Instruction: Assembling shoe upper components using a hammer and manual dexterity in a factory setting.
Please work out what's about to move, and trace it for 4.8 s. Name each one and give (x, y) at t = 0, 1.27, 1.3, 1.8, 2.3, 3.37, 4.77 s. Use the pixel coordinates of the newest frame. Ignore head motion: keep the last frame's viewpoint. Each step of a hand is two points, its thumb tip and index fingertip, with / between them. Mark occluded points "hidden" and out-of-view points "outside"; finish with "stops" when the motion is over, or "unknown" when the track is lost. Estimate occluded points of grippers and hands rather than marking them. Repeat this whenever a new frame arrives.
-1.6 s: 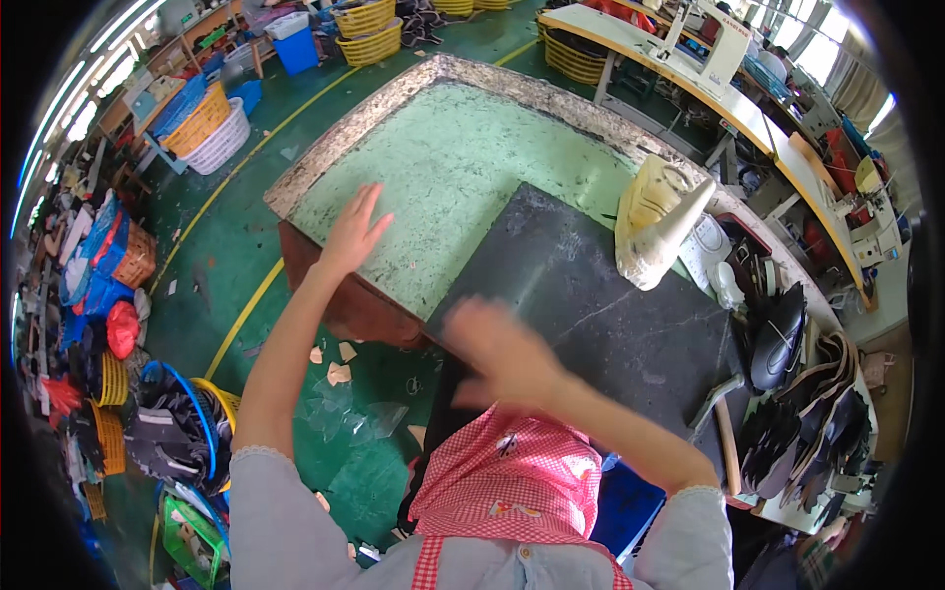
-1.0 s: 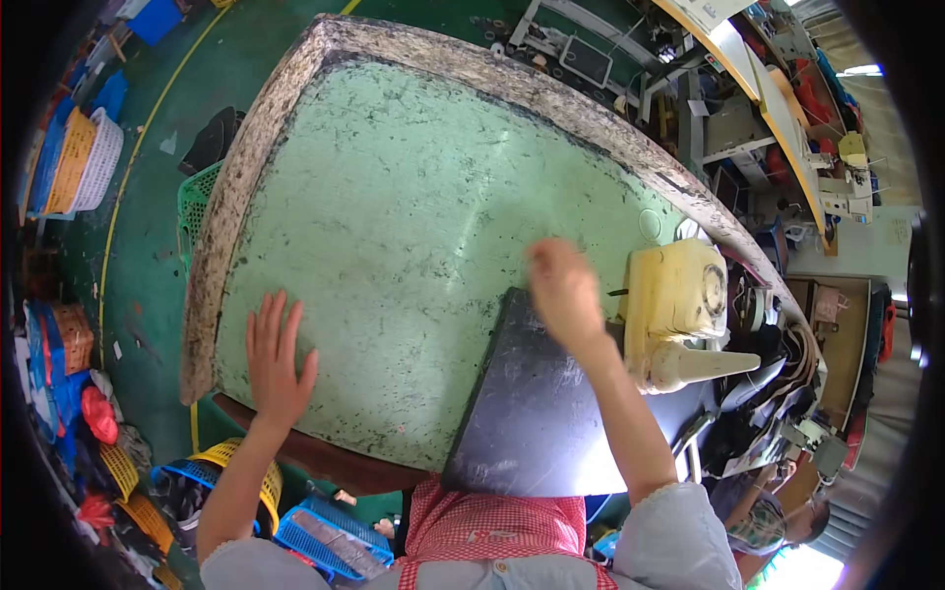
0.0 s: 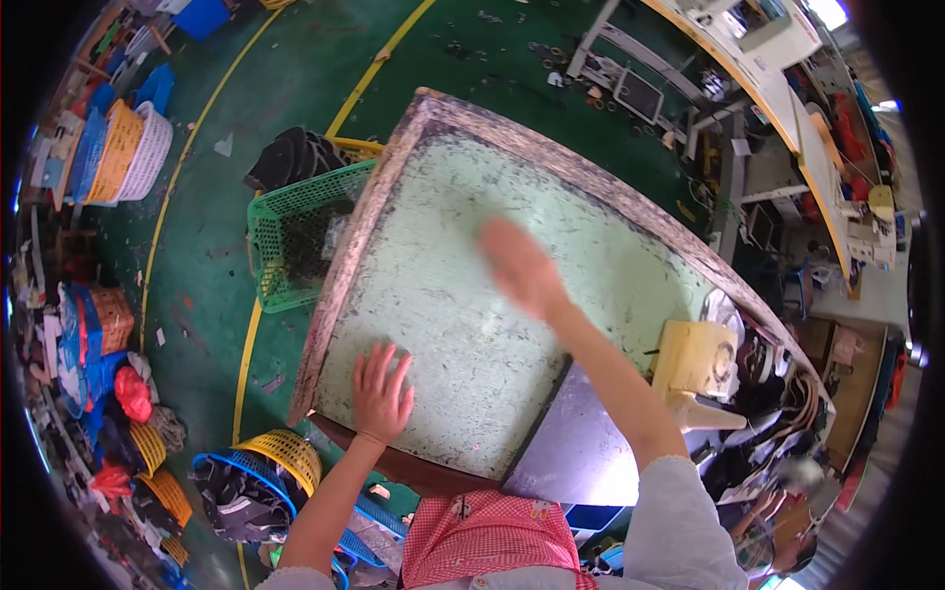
worn cardboard sheet: hidden hidden hidden hidden hidden (399, 568) outside
left hand: (409, 389)/(405, 356) (415, 403)/(398, 366) (422, 417)/(408, 380) (440, 457)/(445, 435) (552, 465)/(577, 438) (554, 403)/(580, 385) (450, 586)/(468, 583)
right hand: (489, 264)/(487, 223) (466, 388)/(468, 353) (466, 392)/(470, 357) (499, 517)/(496, 501) (629, 496)/(656, 498) (366, 535)/(362, 530) outside

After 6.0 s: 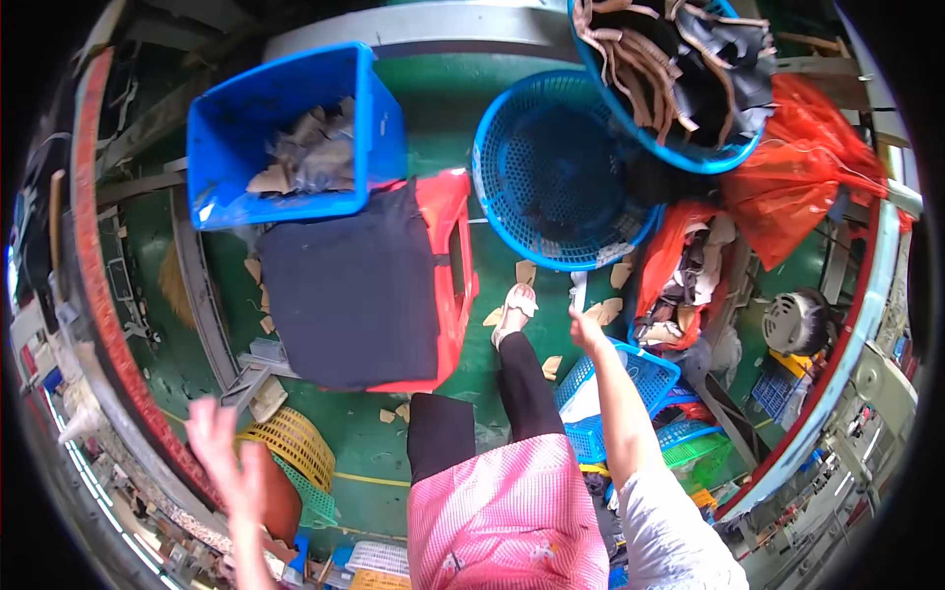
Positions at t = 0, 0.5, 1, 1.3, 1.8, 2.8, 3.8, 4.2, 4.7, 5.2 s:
round blue plastic basket: (569, 171) (566, 171) (498, 305) (307, 143) (207, 118) stops
red stool with black cushion: (362, 288) (358, 286) (287, 359) (309, 388) hidden hidden hidden hidden hidden hidden
left hand: (236, 443)/(215, 410) (432, 344)/(367, 293) (358, 427)/(331, 380) (350, 424)/(333, 370) (390, 369)/(381, 347) outside unknown
right hand: (567, 307)/(572, 325) (573, 273)/(569, 272) (585, 445)/(573, 428) (481, 298)/(496, 266) (502, 122)/(508, 108) outside unknown

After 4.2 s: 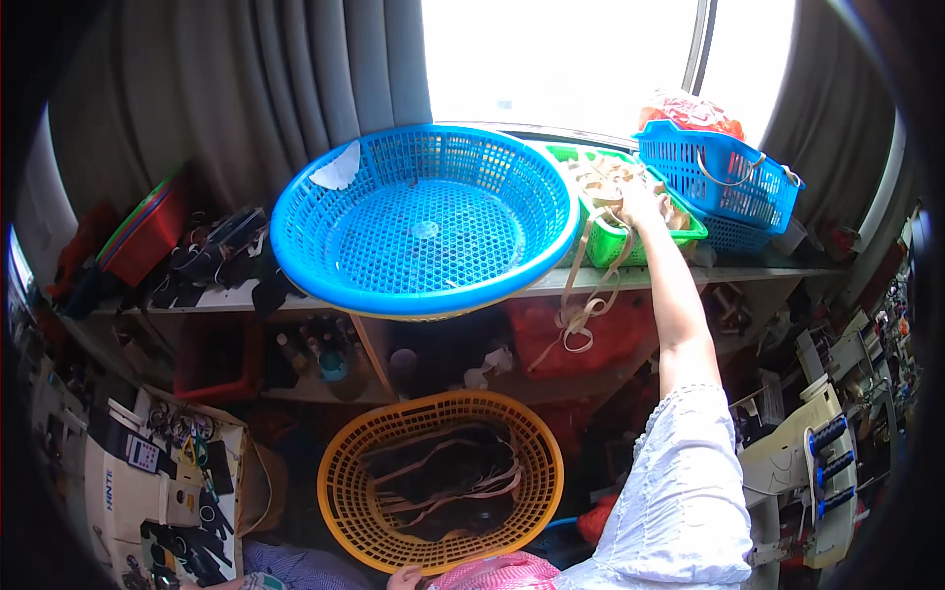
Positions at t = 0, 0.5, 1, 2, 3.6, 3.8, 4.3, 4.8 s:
tangled bundle of cream strips: (613, 192) (648, 238) (454, 450) outside outside hidden hidden hidden
left hand: (418, 565)/(416, 557) (488, 429)/(517, 406) (409, 539)/(421, 498) outside outside unknown
right hand: (619, 203)/(623, 175) (684, 294)/(692, 262) (611, 353)/(604, 342) (447, 530)/(454, 510) (486, 419)/(480, 421) outside outside outside

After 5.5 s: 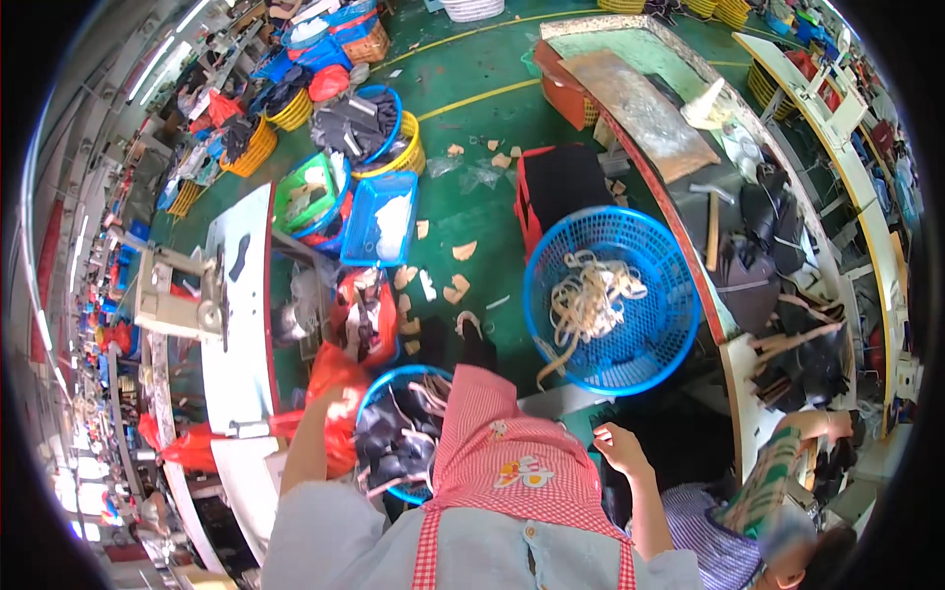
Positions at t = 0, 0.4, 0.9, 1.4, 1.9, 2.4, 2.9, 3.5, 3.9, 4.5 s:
worn cardboard sheet: (639, 115) (639, 115) (639, 115) (639, 115) (639, 115) (639, 115) (629, 112) (635, 112) (640, 108) (672, 115)
red stool with black cushion: (563, 189) (563, 189) (563, 189) (565, 178) (557, 180) (543, 181) hidden hidden hidden hidden
left hand: (360, 397)/(363, 397) (373, 409)/(378, 410) (369, 266)/(376, 266) (398, 156)/(404, 161) (417, 88)/(418, 94) (538, 65)/(548, 68) (574, 73)/(574, 75) (586, 80)/(589, 77) (675, 88)/(692, 73) (708, 111)/(734, 107)
right hand: (594, 442)/(597, 434) (521, 358)/(521, 354) (521, 302)/(524, 302) (538, 230)/(563, 234) (566, 203)/(594, 212) (546, 195)/(566, 209) (585, 225)/(594, 235) (583, 216)/(573, 234) (636, 138)/(652, 128) (665, 150)/(679, 143)

